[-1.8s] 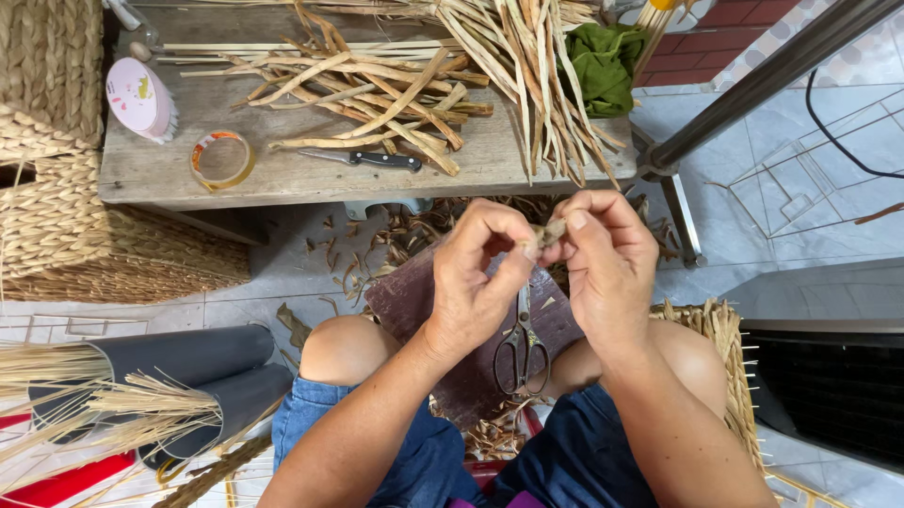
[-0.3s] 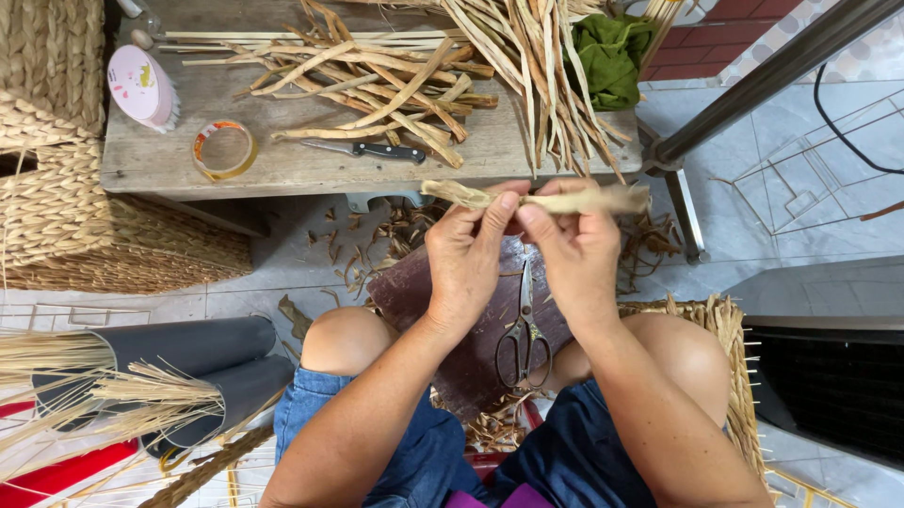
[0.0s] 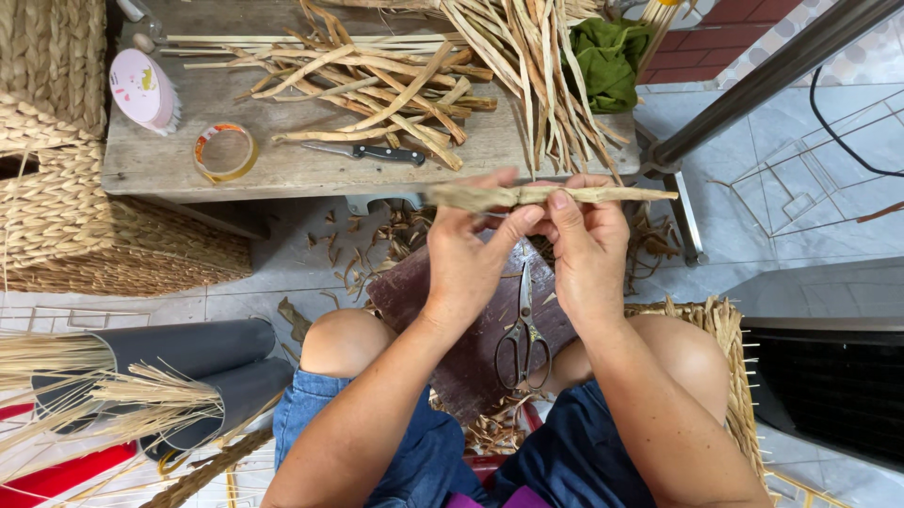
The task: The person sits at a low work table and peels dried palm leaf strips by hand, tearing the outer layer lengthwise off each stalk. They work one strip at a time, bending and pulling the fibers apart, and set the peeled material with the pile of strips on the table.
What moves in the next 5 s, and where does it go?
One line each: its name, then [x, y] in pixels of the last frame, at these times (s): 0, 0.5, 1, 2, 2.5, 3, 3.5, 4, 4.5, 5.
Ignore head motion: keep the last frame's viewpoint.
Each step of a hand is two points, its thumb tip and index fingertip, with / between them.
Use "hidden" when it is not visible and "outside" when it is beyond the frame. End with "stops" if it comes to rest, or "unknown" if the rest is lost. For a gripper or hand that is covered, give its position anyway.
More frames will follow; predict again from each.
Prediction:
dried palm leaf strip: [537, 195] [517, 202] [520, 197] [528, 199] [514, 195] [518, 202] [516, 201] [525, 205] [523, 214] [536, 179]
left hand: [524, 213]/[510, 180] [490, 189]/[506, 182] [498, 192]/[509, 181] [514, 207]/[500, 182] [474, 183]/[489, 186] [499, 189]/[507, 192] [469, 178]/[480, 186] [484, 184]/[488, 190] [514, 210]/[521, 212] [524, 222]/[524, 212]
right hand: [564, 194]/[566, 186] [542, 194]/[549, 194] [550, 196]/[556, 192] [540, 192]/[548, 194] [549, 195]/[559, 192] [549, 195]/[560, 191] [562, 189]/[562, 194] [530, 206]/[534, 200] [526, 254]/[531, 232] [539, 202]/[532, 185]

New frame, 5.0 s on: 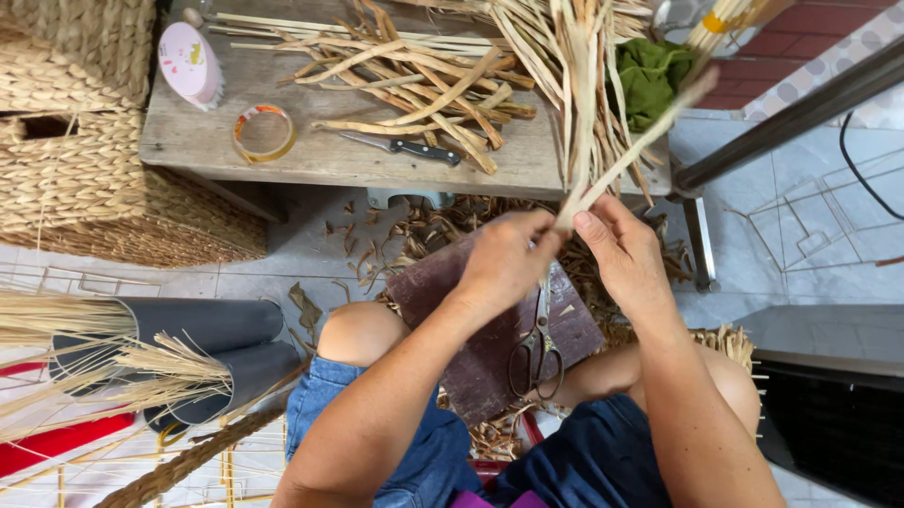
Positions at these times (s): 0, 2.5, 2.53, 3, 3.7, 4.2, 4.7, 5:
dried palm leaf strip: [446, 96] hidden hidden hidden hidden [572, 217] [566, 225] [567, 223]

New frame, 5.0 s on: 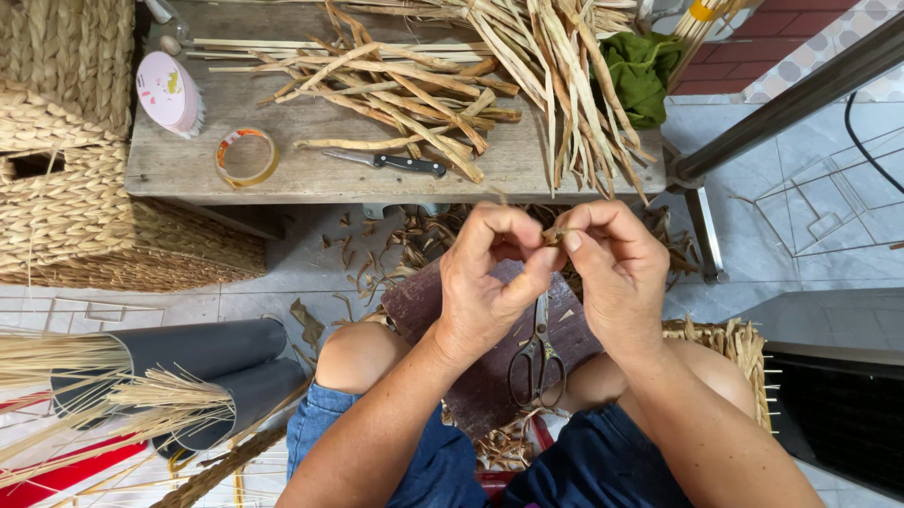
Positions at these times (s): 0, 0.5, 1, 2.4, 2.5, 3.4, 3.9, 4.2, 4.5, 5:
dried palm leaf strip: [552, 237] [550, 236] [549, 225] [533, 202] [539, 205] [533, 205] [533, 207] stops
left hand: [549, 250]/[529, 235] [549, 242]/[533, 233] [542, 230]/[538, 209] [488, 192]/[506, 198] [527, 221]/[510, 183] [513, 199]/[524, 197] [494, 195]/[510, 191] [507, 198]/[518, 193] [497, 197]/[508, 191] [503, 197]/[515, 195]
right hand: [569, 235]/[569, 230] [562, 243]/[566, 230] [584, 220]/[575, 216] [572, 203]/[569, 195] [573, 204]/[570, 196] [567, 203]/[569, 197] [562, 199]/[570, 195] [570, 197]/[574, 194] [548, 206]/[555, 196] [554, 207]/[564, 192]

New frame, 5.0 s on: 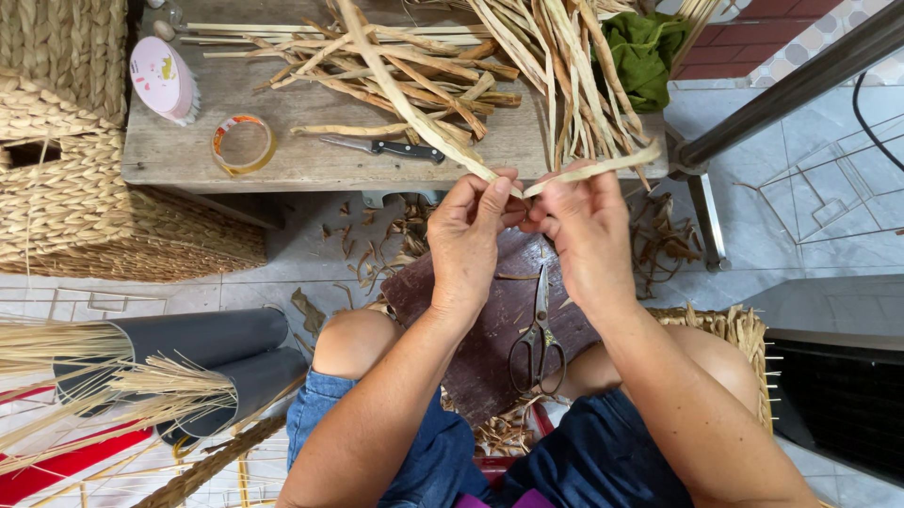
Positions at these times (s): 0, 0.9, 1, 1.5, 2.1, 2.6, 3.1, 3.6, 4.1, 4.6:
dried palm leaf strip: [524, 192] [541, 184] [547, 195] [513, 160] [560, 153] outside hidden hidden hidden hidden
dried palm leaf strip: [371, 30] [371, 30] [371, 30] [371, 30] [371, 30] [371, 30] [356, 32] [376, 50] [560, 229] [588, 226]
left hand: [501, 180]/[513, 178] [460, 169]/[470, 168] [485, 179]/[497, 178] [538, 210]/[522, 223] [557, 226]/[544, 217] [549, 237]/[534, 218] [514, 242]/[505, 228] [487, 170]/[480, 146] [557, 232]/[546, 211] [580, 242]/[571, 213]
right hand: [553, 190]/[562, 175] [629, 160]/[629, 163] [615, 159]/[611, 158] [536, 244]/[534, 240] [552, 180]/[534, 173] outside [436, 45]/[429, 31] [498, 79]/[490, 50] [589, 229]/[588, 209] [594, 234]/[605, 219]

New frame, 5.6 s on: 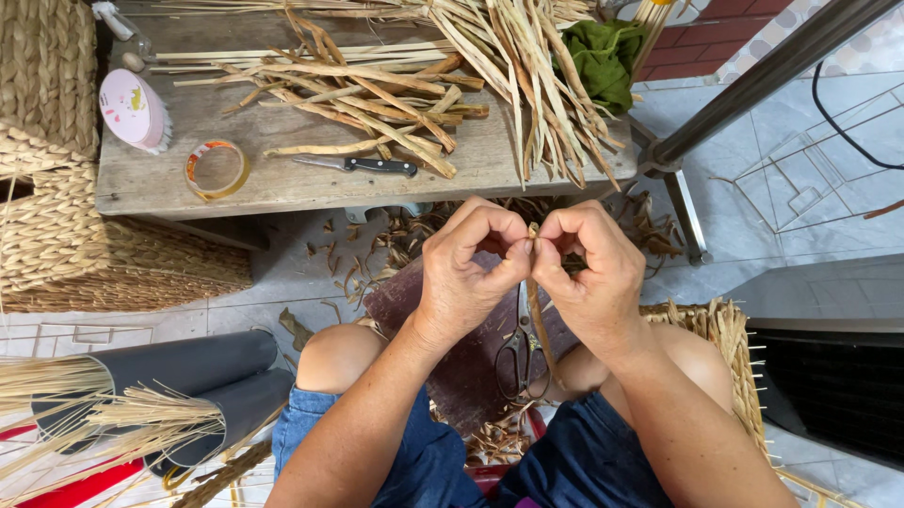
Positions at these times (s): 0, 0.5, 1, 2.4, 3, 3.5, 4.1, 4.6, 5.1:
dried palm leaf strip: [534, 275] [523, 245] [510, 274] [494, 209] [480, 196] [474, 200] [507, 204] stops
left hand: [528, 240]/[516, 234] [524, 233]/[519, 227] [487, 224]/[480, 216] [465, 197]/[469, 179] [498, 209]/[487, 187] [484, 197]/[487, 192] [464, 192]/[480, 188] [497, 206]/[485, 186] [473, 198]/[487, 193]
right hand: [538, 236]/[551, 231] [541, 233]/[548, 229] [513, 221]/[518, 207] [512, 234]/[525, 201] [503, 216]/[509, 205] [501, 212]/[507, 203] [532, 206]/[537, 198] [528, 206]/[529, 205] [526, 207]/[531, 204]

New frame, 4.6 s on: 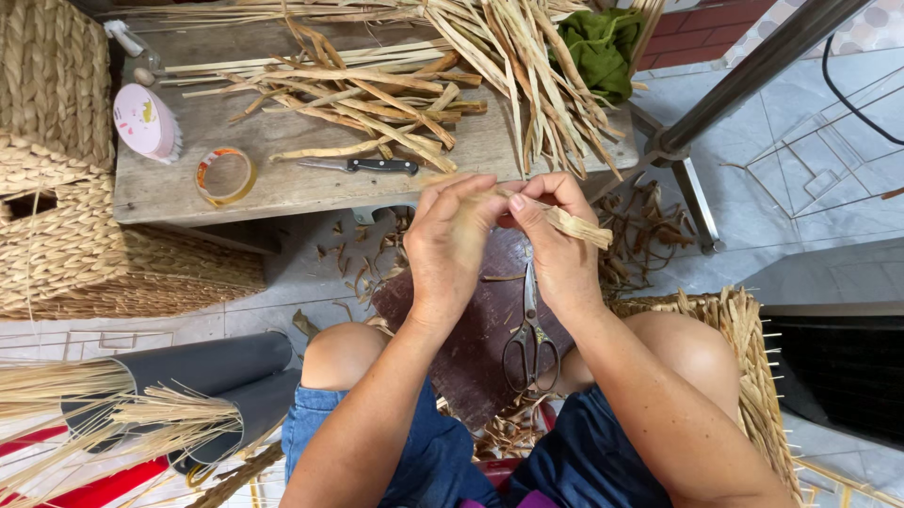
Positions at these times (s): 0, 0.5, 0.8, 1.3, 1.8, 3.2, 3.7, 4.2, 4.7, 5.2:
dried palm leaf strip: [508, 196] [503, 194] [504, 197] [497, 194] [497, 195] [498, 202] [496, 198] [501, 199] [504, 218] [494, 214]
left hand: [491, 197]/[479, 179] [469, 191]/[483, 186] [482, 193]/[486, 185] [465, 190]/[473, 185] [475, 191]/[482, 187] [473, 190]/[481, 188] [469, 192]/[472, 188] [461, 191]/[468, 190] [488, 220]/[489, 204] [502, 208]/[516, 215]
right hand: [523, 196]/[524, 196] [521, 198]/[526, 195] [527, 194]/[534, 193] [523, 193]/[526, 192] [517, 202]/[526, 191] [506, 203]/[516, 197] [537, 191]/[541, 189] [534, 191]/[539, 189] [507, 230]/[501, 218] [489, 278]/[495, 272]

